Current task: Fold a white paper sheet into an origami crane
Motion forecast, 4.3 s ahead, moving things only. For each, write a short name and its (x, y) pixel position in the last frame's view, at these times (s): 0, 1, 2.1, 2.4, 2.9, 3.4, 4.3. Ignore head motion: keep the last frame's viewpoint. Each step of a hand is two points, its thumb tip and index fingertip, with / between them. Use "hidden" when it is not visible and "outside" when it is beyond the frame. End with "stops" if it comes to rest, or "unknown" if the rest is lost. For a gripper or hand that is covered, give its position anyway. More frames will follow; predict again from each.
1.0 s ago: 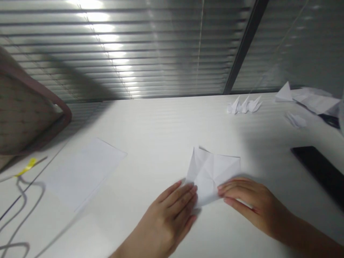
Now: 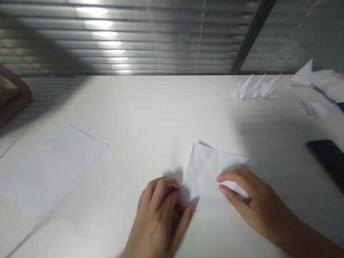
right hand: (225, 186)/(220, 184) (225, 188)/(214, 190) stops

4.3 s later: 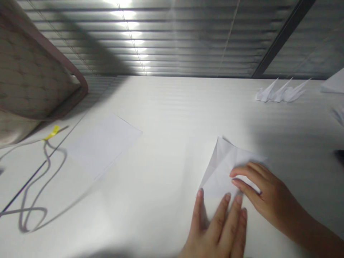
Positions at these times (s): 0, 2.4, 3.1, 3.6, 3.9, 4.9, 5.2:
left hand: (239, 237)/(246, 216) (230, 254)/(226, 215) (218, 234)/(222, 199) (226, 239)/(222, 200) (226, 231)/(224, 197) (249, 238)/(232, 192) (257, 237)/(230, 191)

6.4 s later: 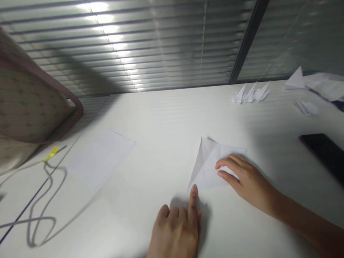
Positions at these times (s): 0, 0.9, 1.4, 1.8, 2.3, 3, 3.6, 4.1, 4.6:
creased white origami paper: (215, 163) (213, 166) (203, 164) (201, 160) (202, 160) (202, 161) (203, 163) stops
left hand: (192, 212)/(195, 189) (213, 216)/(216, 168) (202, 192)/(210, 176) (199, 185)/(207, 176) (194, 179)/(188, 188) (192, 177)/(209, 165) (195, 182)/(210, 170) (193, 182)/(204, 173) (194, 178)/(204, 173)
right hand: (221, 171)/(217, 171) (223, 178)/(218, 178) (233, 165)/(228, 167) (234, 166)/(230, 169) (228, 162)/(230, 164) (229, 165)/(234, 167) (230, 168)/(236, 169) (231, 166)/(235, 169) (233, 165)/(235, 169)

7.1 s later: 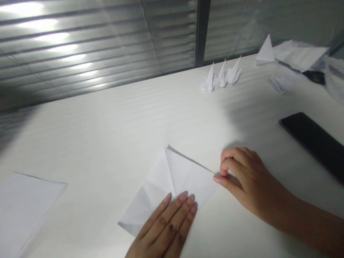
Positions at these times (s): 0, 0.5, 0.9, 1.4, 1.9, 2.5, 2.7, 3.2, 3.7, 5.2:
creased white origami paper: (171, 190) (170, 189) (170, 189) (171, 188) (171, 188) (174, 189) (185, 190) (194, 207) (201, 201) (202, 193)
right hand: (221, 173)/(225, 179) (228, 163)/(222, 166) (208, 236)/(195, 201) (212, 236)/(194, 205) (234, 200)/(220, 175) (214, 228)/(201, 197) (216, 245)/(204, 203) (235, 243)/(203, 248) (232, 235)/(213, 234) (217, 201)/(227, 211)

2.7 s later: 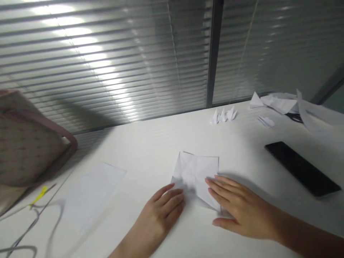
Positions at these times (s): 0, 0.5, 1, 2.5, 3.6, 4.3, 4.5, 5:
creased white origami paper: (196, 179) (201, 192) (206, 189) (207, 186) stops
left hand: (181, 210)/(188, 206) (192, 216)/(195, 184) (189, 218)/(200, 205) (187, 205)/(191, 202) (199, 223)/(211, 212) outside/(216, 212) outside/(215, 212) (226, 254)/(216, 214)
right hand: (214, 220)/(208, 192) (226, 219)/(205, 216) (225, 212)/(213, 213) (216, 190)/(223, 199) (218, 190)/(221, 194) stops

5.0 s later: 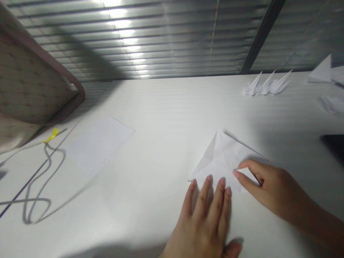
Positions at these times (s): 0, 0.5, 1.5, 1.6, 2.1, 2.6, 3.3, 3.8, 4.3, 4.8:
left hand: (237, 236)/(231, 195) (187, 185)/(191, 183) (181, 179)/(190, 183) (180, 180)/(190, 182) (179, 176)/(182, 182) (205, 221)/(200, 186) (197, 216)/(192, 188) (189, 208)/(191, 188) (182, 207)/(187, 189) (179, 208)/(189, 190)

